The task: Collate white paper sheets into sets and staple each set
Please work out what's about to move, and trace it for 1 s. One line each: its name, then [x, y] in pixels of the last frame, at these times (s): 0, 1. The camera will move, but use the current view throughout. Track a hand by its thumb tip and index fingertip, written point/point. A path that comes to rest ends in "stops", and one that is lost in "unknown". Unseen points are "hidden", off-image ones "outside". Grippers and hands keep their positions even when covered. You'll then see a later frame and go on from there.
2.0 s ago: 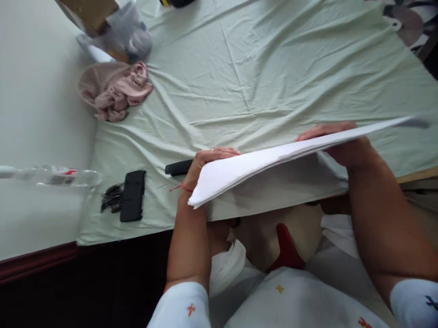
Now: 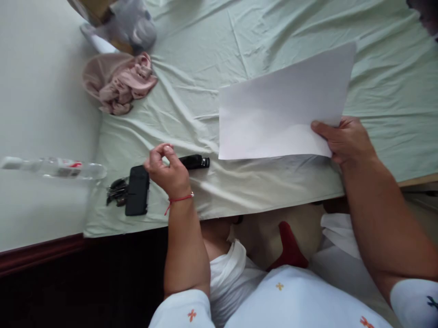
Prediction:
stack of white paper sheets: [284, 114] [271, 126]
black stapler: [192, 162] [205, 160]
right hand: [309, 124]/[314, 125] [293, 132]/[300, 135]

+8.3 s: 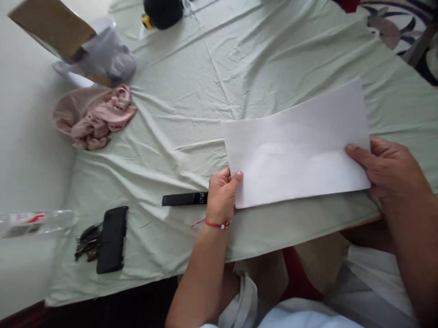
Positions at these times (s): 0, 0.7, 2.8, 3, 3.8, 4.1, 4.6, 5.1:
stack of white paper sheets: [300, 153] [309, 135] [306, 171] [307, 157] [294, 151] [276, 156] [307, 137] [279, 151]
left hand: [252, 170]/[246, 168] [243, 163]/[241, 177] [230, 188]/[223, 184] [234, 193]/[226, 182] [235, 180]/[224, 171] [231, 170]/[224, 163] [230, 183]/[222, 175] [230, 175]/[225, 169]
right hand: [341, 149]/[341, 142] [355, 140]/[355, 133] [327, 169]/[331, 151] [332, 167]/[336, 152] [326, 163]/[333, 160] [322, 147]/[322, 156] [332, 165]/[343, 147] [317, 155]/[319, 144]

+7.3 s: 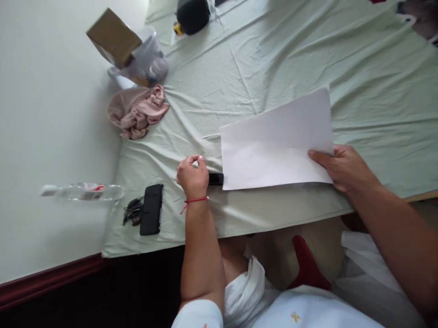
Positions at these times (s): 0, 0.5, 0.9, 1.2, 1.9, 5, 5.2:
stack of white paper sheets: [279, 146] [277, 144] [272, 147] [276, 144] [310, 130] [307, 148] [287, 135]
black stapler: [214, 179] [216, 179] [215, 180] [214, 176] [201, 173] stops
left hand: [200, 156]/[202, 159] [213, 156]/[213, 151] [219, 161]/[216, 153] [209, 155]/[205, 148] [252, 159]/[246, 162] [246, 175]/[237, 169] [243, 160]/[239, 155]
right hand: [306, 153]/[307, 154] [304, 152]/[305, 155] [300, 151]/[302, 152] [303, 151]/[302, 152] [344, 140]/[347, 135] [332, 156]/[344, 142] [329, 146]/[332, 146]

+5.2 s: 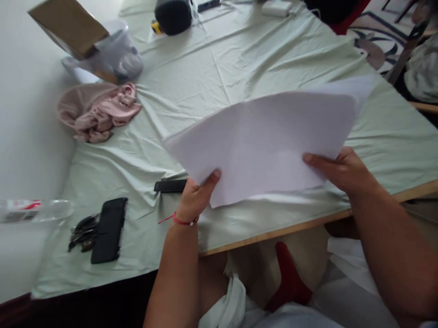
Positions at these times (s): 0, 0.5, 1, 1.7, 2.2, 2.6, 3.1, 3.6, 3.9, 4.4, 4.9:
stack of white paper sheets: [266, 146] [262, 152] [275, 160] [274, 132] [268, 140] [263, 146] [258, 145] [274, 125] [271, 126] [262, 141] [276, 142]
left hand: [220, 171]/[217, 166] [206, 160]/[211, 165] [220, 188]/[210, 179] [221, 171]/[219, 160] unknown

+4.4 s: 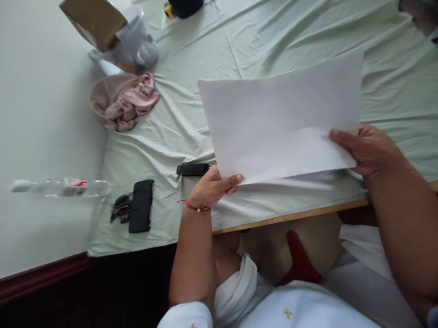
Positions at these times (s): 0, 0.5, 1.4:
stack of white paper sheets: [282, 123] [295, 126] [266, 140]
left hand: [246, 175]/[234, 182] [236, 167]/[231, 168] [185, 156]/[187, 155]
right hand: [325, 133]/[329, 135] [321, 138]/[327, 143] [293, 149]/[294, 153]

